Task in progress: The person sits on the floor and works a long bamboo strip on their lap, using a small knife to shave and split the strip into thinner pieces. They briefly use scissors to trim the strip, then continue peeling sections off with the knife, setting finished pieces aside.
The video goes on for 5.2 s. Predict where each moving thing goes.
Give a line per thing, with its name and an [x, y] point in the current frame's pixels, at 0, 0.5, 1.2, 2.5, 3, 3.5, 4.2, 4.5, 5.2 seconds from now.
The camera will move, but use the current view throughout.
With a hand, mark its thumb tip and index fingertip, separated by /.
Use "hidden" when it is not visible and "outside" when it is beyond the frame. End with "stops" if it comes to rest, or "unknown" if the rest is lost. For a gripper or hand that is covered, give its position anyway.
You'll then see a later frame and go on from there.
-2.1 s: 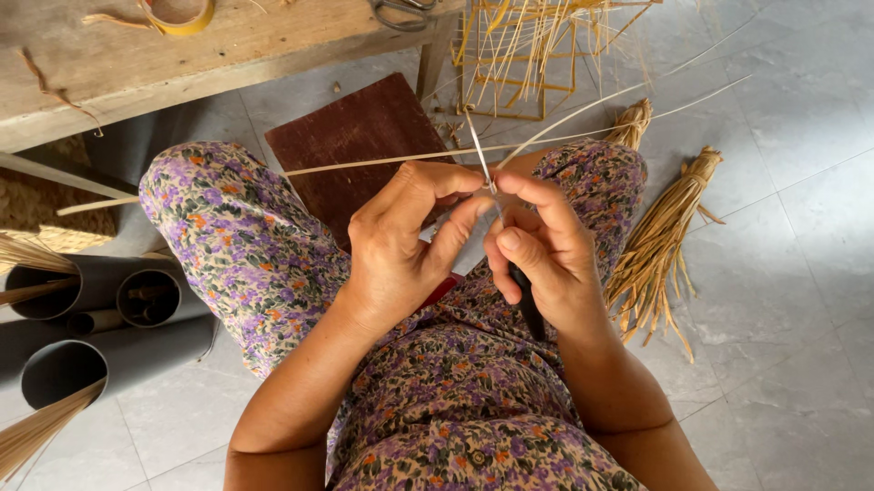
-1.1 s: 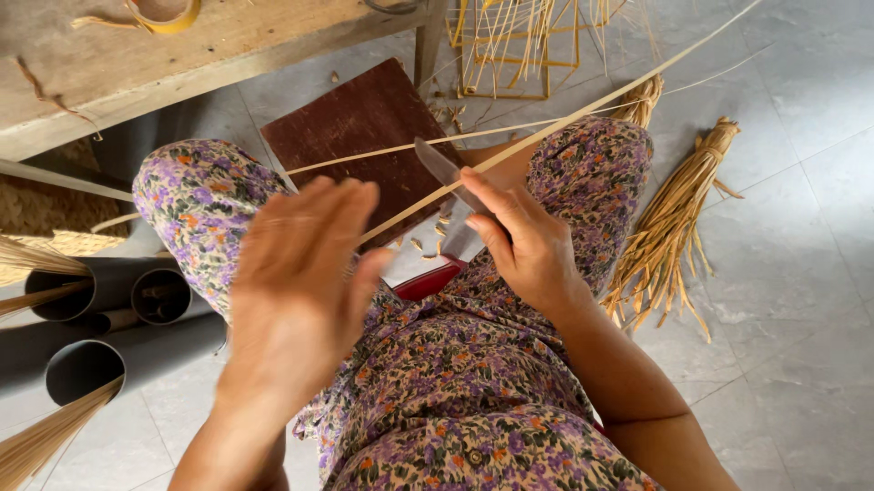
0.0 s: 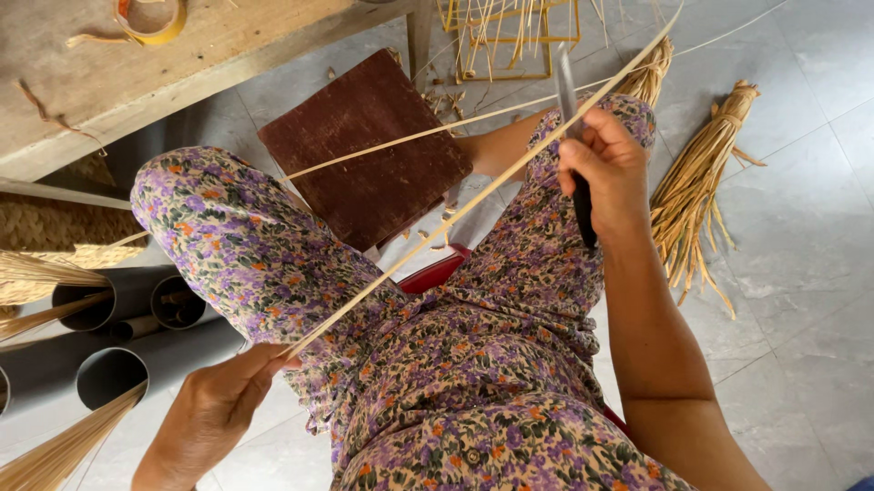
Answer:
small black-handled knife: [575, 147] [492, 194] [540, 180] [612, 151] [497, 206] [555, 180] [503, 207] [541, 188] [505, 211]
long bamboo strip: [498, 181] [492, 181] [517, 171] [537, 176] [534, 142] [545, 159] [541, 133] [551, 149] [540, 139]
left hand: [282, 368]/[292, 347] [394, 284]/[391, 233] [337, 328]/[354, 325] [334, 325]/[350, 337] [416, 250]/[440, 251] [367, 296]/[383, 313] [426, 245]/[448, 255] [405, 270]/[420, 286] [419, 252]/[441, 263]
right hand: [560, 142]/[564, 110] [483, 212]/[493, 163] [529, 187]/[536, 148] [592, 154]/[600, 113] [489, 220]/[485, 182] [545, 185]/[544, 151] [489, 221]/[486, 180] [527, 199]/[526, 161] [494, 219]/[487, 187]

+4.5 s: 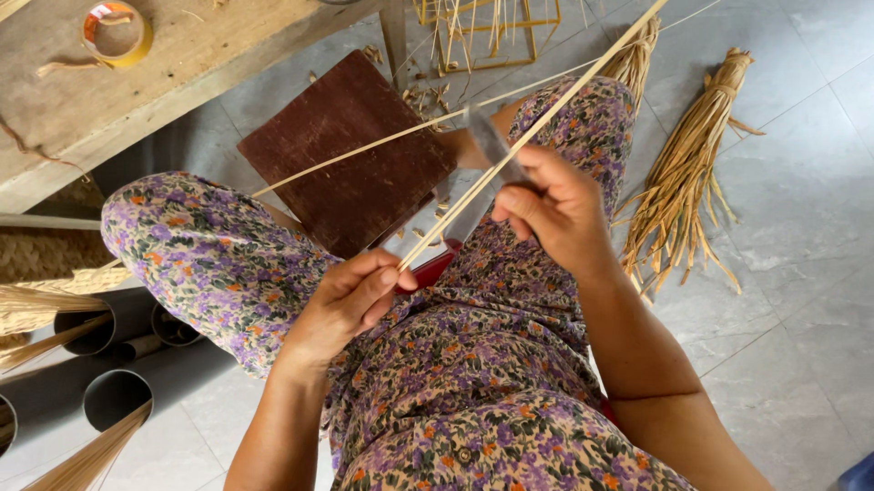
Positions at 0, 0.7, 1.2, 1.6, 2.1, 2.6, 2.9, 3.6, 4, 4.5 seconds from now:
small black-handled knife: [519, 180] [485, 206] [497, 196] [512, 189] [571, 149] [513, 178] [522, 169] [613, 145] [490, 234] [478, 229]
long bamboo strip: [526, 139] [513, 130] [509, 149] [499, 168] [516, 169] [508, 146] [508, 152] [372, 145] [376, 146] [391, 151]
left hand: [389, 273]/[407, 288] [401, 255]/[426, 263] [377, 291]/[397, 308] [353, 321]/[370, 339] [341, 337]/[358, 352] [380, 297]/[407, 303] [357, 311]/[374, 322] [329, 297]/[349, 301] [337, 285]/[353, 288] [341, 279]/[360, 286]
right hand: [506, 192]/[502, 153] [474, 215]/[465, 183] [489, 207]/[478, 171] [508, 194]/[499, 160] [554, 158]/[555, 116] [503, 191]/[500, 150] [513, 184]/[511, 141] [608, 136]/[603, 100] [483, 239]/[457, 173] [468, 238]/[442, 178]

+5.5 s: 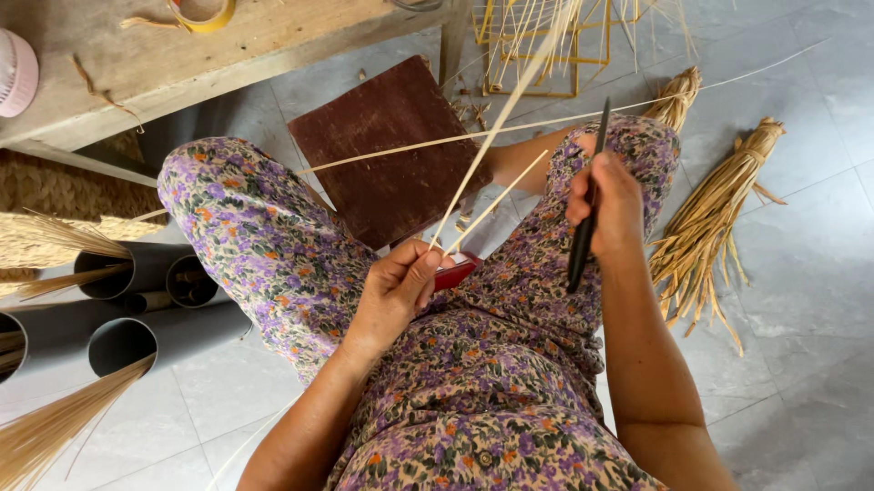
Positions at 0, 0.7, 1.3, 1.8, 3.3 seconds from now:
small black-handled knife: [591, 195] [542, 218] [802, 219] [507, 238] hidden
long bamboo strip: [492, 136] [536, 181] [569, 191] [535, 186] hidden
left hand: [434, 258]/[449, 270] [461, 282]/[464, 266] [412, 269]/[428, 263] [448, 254]/[461, 250] [133, 273]/[139, 262]
right hand: [597, 161]/[583, 145] [515, 210]/[511, 208] outside/[857, 184] [486, 220]/[473, 220] unknown

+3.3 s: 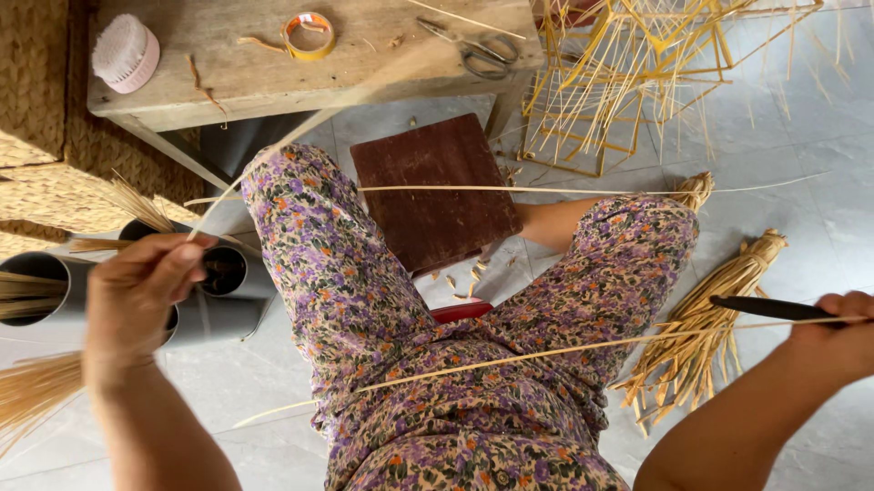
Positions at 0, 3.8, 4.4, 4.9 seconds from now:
small black-handled knife: hidden [524, 242] [539, 245] [475, 254]
long bamboo strip: hidden [480, 297] [511, 268] [486, 256]
thin split bamboo piece: [287, 140] [451, 57] [509, 48] [461, 169]

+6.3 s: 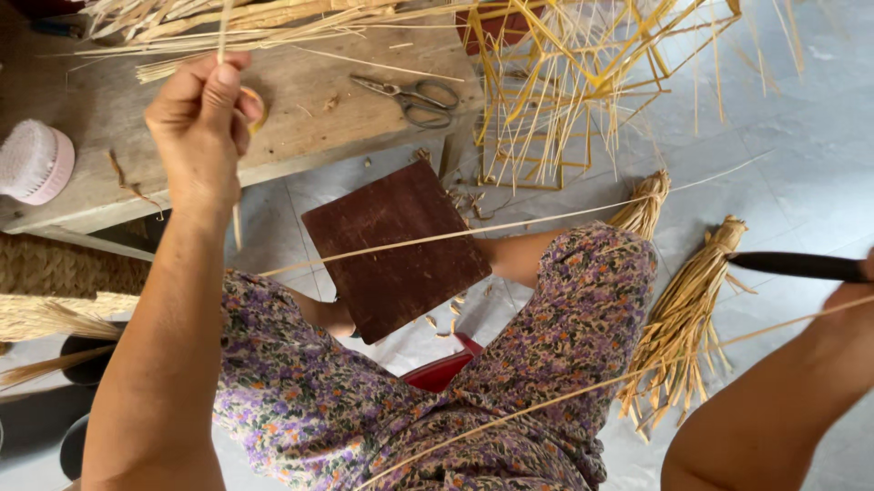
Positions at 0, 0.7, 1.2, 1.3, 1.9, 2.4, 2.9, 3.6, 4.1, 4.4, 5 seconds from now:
small black-handled knife: [833, 267] [702, 266] [673, 274] [673, 275] [671, 277] [675, 278] [678, 268] [671, 261] [747, 269] [827, 284] [675, 359]
long bamboo strip: [628, 376] [639, 308] [632, 310] [634, 311] [635, 310] [637, 317] [630, 306] [597, 305] [594, 319] [582, 303] [459, 256]
thin split bamboo piece: [223, 55] [153, 12] [215, 222] [320, 82] [226, 29] [315, 41] [251, 105] [280, 56] [267, 185] stops
left hand: [234, 70]/[250, 71] [158, 23]/[180, 25] [267, 95]/[287, 112] [289, 103]/[304, 120] [228, 53]/[249, 60] [271, 106]/[281, 104] [211, 137]/[209, 130] [267, 104]/[269, 85] [458, 383]/[481, 382] [340, 344]/[357, 348] [326, 330]/[339, 316]
right hand: outside [744, 229]/[745, 219] [712, 240]/[708, 230] [712, 241]/[705, 233] [709, 242]/[701, 234] [716, 243]/[707, 238] [713, 229]/[701, 222] [702, 225]/[693, 221] [805, 230]/[789, 218] outside [672, 286]/[651, 281]

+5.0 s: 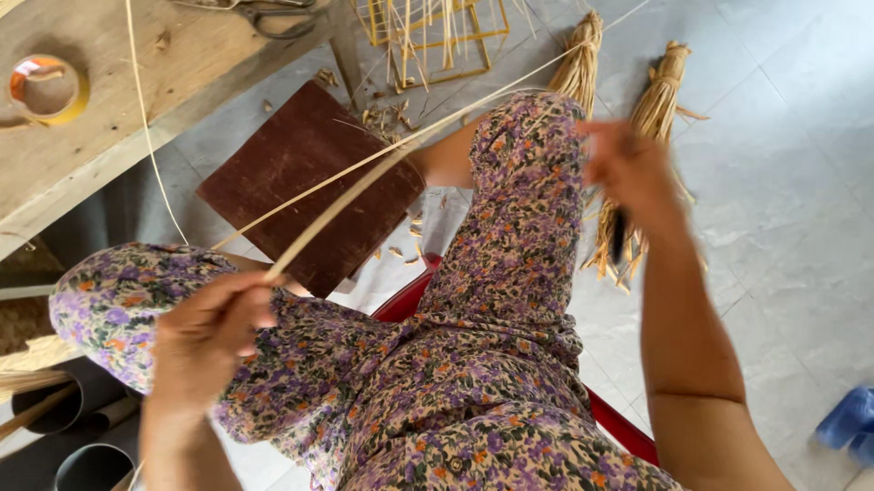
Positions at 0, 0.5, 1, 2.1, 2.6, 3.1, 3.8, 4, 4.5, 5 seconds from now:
small black-handled knife: [621, 205] [601, 126] [518, 208] [455, 230] [417, 257] [392, 271] [401, 276] [405, 276] stops
long bamboo strip: [376, 173] [496, 155] [433, 174] [381, 156] [381, 157] [378, 157] [382, 155] [383, 152] [384, 151] [388, 147]
left hand: [262, 294]/[271, 277] [343, 307]/[353, 289] [356, 285]/[370, 269] [304, 228]/[314, 214] [317, 184]/[304, 164] [362, 220]/[341, 197] [366, 233]/[344, 203] [360, 232]/[342, 202] [362, 238]/[350, 208] [370, 232]/[351, 207]
right hand: [603, 132]/[583, 134] [582, 99]/[573, 107] [498, 184]/[471, 189] [430, 184]/[422, 217] [411, 241]/[386, 200] [386, 248]/[356, 188] [404, 256]/[371, 200] [405, 255]/[376, 199] [413, 257]/[385, 205] [410, 254]/[389, 202]

